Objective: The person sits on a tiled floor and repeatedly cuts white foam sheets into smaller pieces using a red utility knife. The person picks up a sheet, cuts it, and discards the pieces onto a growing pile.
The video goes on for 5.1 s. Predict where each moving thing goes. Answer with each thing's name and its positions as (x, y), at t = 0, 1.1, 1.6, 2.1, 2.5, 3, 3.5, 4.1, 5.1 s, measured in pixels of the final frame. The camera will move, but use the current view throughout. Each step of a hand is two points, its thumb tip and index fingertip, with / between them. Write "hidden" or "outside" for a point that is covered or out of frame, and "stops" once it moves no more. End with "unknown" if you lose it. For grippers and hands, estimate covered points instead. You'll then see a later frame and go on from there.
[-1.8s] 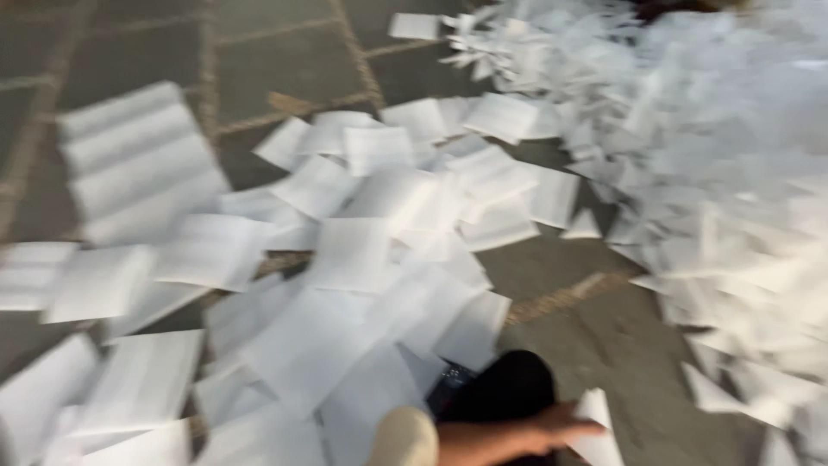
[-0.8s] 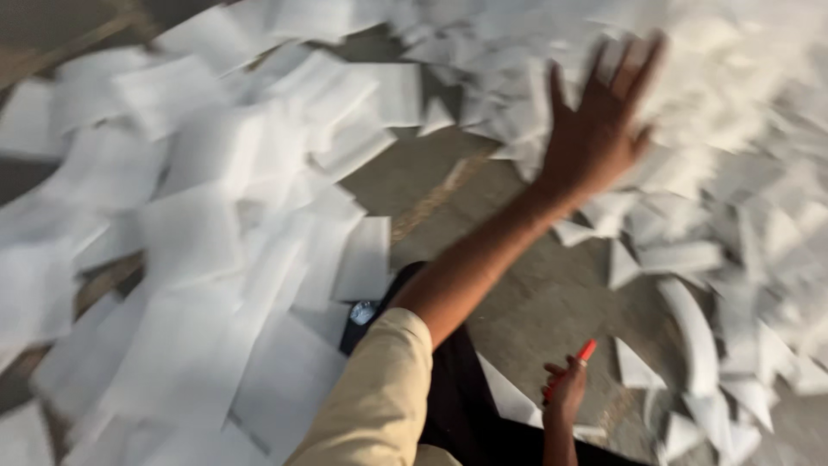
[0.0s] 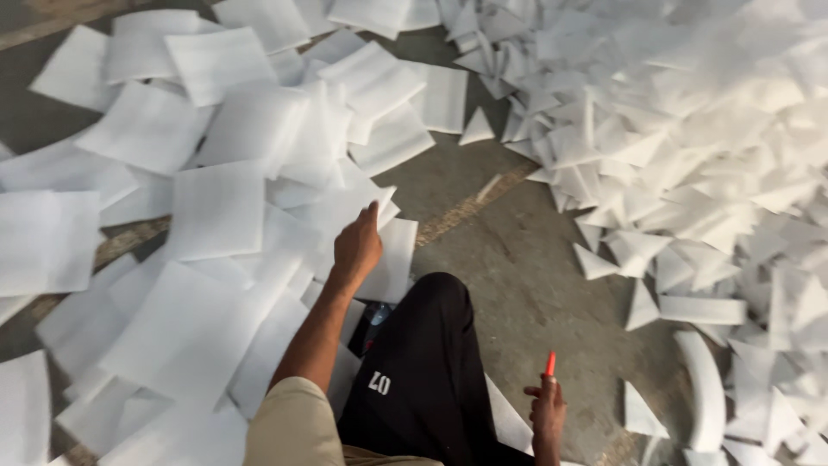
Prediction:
red utility knife: (550, 368) (533, 370) (521, 295) (522, 271) (500, 366) (513, 360) (532, 278) (494, 396) (523, 296)
white foam sheet: (349, 214) (507, 303) (510, 301) (510, 302) (508, 298) (515, 315) (517, 309) stops
left hand: (375, 231)/(374, 202) (485, 309)/(495, 292) (480, 329)/(501, 285) (482, 330)/(503, 285) (479, 329)/(502, 283) (490, 327)/(502, 305) (491, 337)/(508, 295) stops
right hand: (552, 375)/(541, 373) (520, 389)/(539, 377) (512, 324)/(528, 300) (517, 293)/(529, 270) (495, 392)/(505, 362) (506, 386)/(522, 361) (525, 300)/(537, 279) (491, 420)/(503, 391) (517, 320)/(528, 299)

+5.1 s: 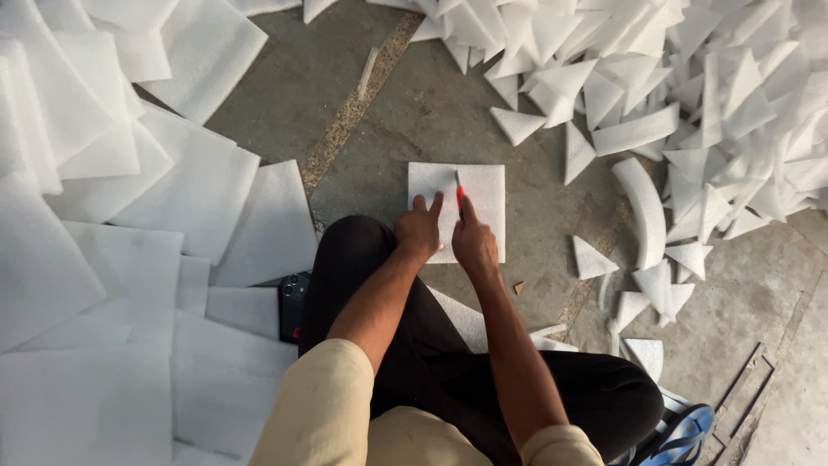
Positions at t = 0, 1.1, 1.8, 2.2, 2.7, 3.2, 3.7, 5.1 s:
red utility knife: (461, 195) (464, 199) (462, 289) (520, 251) (518, 254) (502, 249) (506, 286) (545, 265)
white foam sheet: (457, 212) (456, 208) (456, 204) (478, 235) (485, 252) (476, 250) (473, 270) (478, 327)
left hand: (441, 247)/(438, 191) (437, 231)/(441, 191) (436, 229)/(443, 190) (445, 238)/(456, 212) (483, 243)/(469, 221) (476, 251)/(478, 234) (471, 249)/(467, 227) (504, 312)/(521, 259)
right hand: (461, 225)/(466, 197) (463, 229)/(472, 200) (463, 321)/(471, 289) (510, 271)/(517, 261) (500, 266)/(493, 264) (484, 260)/(482, 259) (482, 294)/(497, 281) (542, 277)/(518, 272)

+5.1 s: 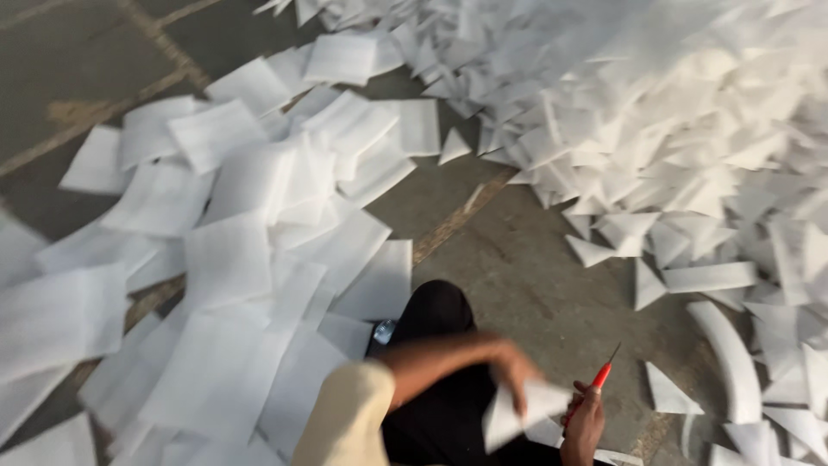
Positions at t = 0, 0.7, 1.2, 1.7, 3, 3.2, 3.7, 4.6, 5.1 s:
red utility knife: (600, 377) (565, 369) (560, 359) (559, 379) (516, 333) (508, 387) (522, 371) (524, 266) (514, 395)
white foam sheet: (345, 249) (349, 239) (482, 217) (514, 293) (511, 289) (511, 292) (517, 285) (514, 291) (516, 295)
left hand: (547, 394)/(571, 354) (371, 277)/(344, 240) (455, 259)/(472, 234) (496, 326)/(501, 281) (495, 332)/(506, 279) (494, 332)/(506, 280) (496, 322)/(504, 285) (493, 324)/(504, 286) (497, 338)/(506, 290)
right hand: (596, 386)/(573, 381) (564, 376)/(552, 379) (561, 374)/(546, 378) (543, 394)/(561, 382) (515, 358)/(522, 331) (508, 415)/(517, 383) (517, 402)/(530, 373) (524, 289)/(529, 271) (514, 426)/(524, 395)

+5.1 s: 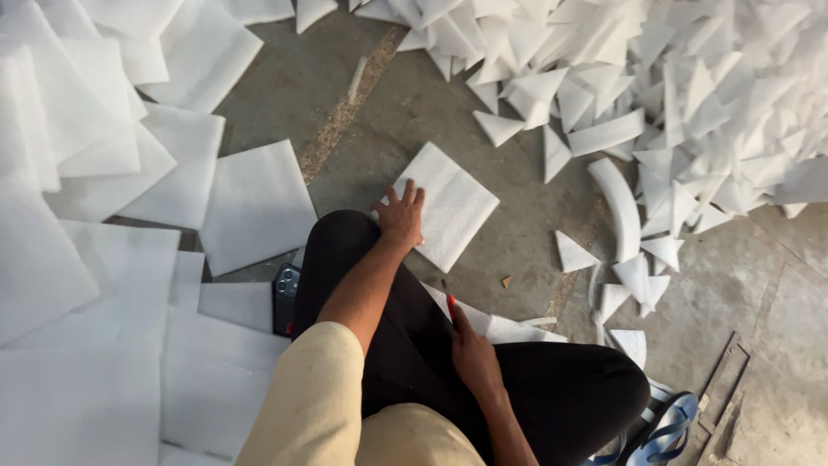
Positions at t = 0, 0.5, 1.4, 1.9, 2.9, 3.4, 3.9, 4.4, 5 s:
red utility knife: (450, 304) (443, 196) (453, 289) (447, 217) (469, 278) (503, 251) (492, 245) (482, 260) (472, 281)
white foam sheet: (437, 207) (438, 210) (446, 211) (438, 204) (441, 203) (448, 237) (461, 244) (452, 252) (457, 288)
left hand: (421, 246)/(420, 191) (423, 246)/(419, 190) (423, 219)/(421, 212) (428, 235)/(425, 186) (432, 226)/(423, 195) (427, 222)/(410, 192) (474, 245)/(461, 224) (443, 222)/(437, 208) (449, 307)/(450, 270)
right hand: (456, 333)/(459, 301) (445, 225)/(451, 197) (457, 321)/(461, 288) (448, 244)/(456, 215) (467, 305)/(476, 290) (487, 257)/(487, 256) (478, 254)/(472, 244) (459, 274)/(461, 269) (457, 308)/(469, 277)

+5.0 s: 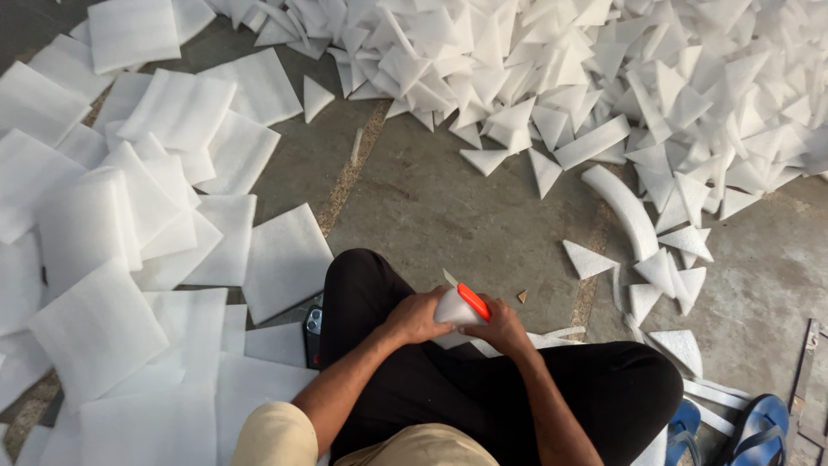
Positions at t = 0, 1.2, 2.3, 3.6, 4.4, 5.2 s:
red utility knife: (472, 300) (511, 264) (487, 264) (428, 203) (461, 302) (438, 200)
white foam sheet: (286, 261) (286, 261) (389, 194) (434, 239) (441, 234) (441, 237)
left hand: (451, 326)/(449, 294) (370, 15)/outside (408, 226)/(417, 208) (426, 280)/(420, 227) (433, 261)/(430, 239) (438, 277)/(426, 227)
right hand: (461, 328)/(470, 298) (511, 275)/(494, 278) (485, 274)/(480, 283) (433, 223)/(432, 199) (467, 329)/(467, 298) (444, 220)/(443, 198)

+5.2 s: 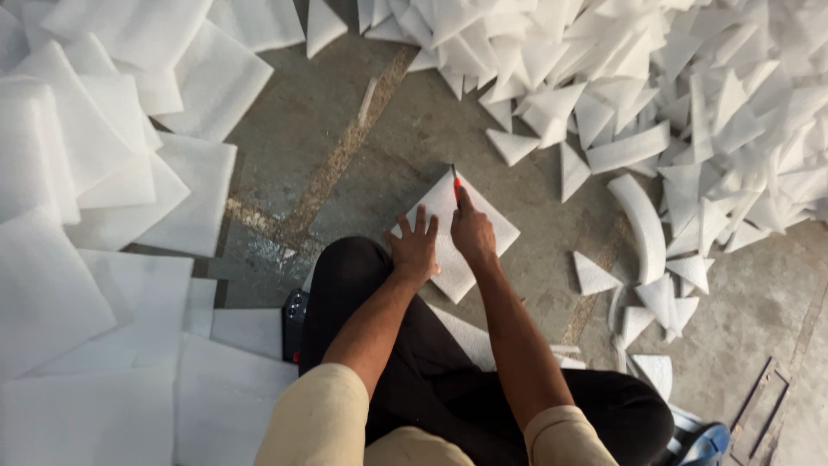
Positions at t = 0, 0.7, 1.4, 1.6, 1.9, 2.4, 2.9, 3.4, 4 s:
red utility knife: (457, 188) (469, 328) (461, 247) (461, 211) (457, 199) (468, 208) (454, 313) (465, 280) (452, 192)
white foam sheet: (454, 236) (461, 236) (455, 227) (453, 227) (453, 227) (461, 226) (452, 217) (460, 225) (443, 214)
left hand: (438, 272)/(435, 214) (433, 264)/(426, 218) (432, 264)/(435, 208) (433, 265)/(435, 209) (435, 266)/(437, 210) (438, 263)/(445, 208) (426, 248)/(422, 195) (430, 236)/(434, 208) (429, 241)/(432, 198)
right hand: (459, 213)/(463, 186) (467, 364)/(472, 329) (459, 281)/(470, 252) (457, 244)/(468, 214) (455, 229)/(465, 199) (462, 229)/(467, 225) (452, 347)/(451, 316) (462, 317)/(472, 285) (449, 223)/(460, 193)

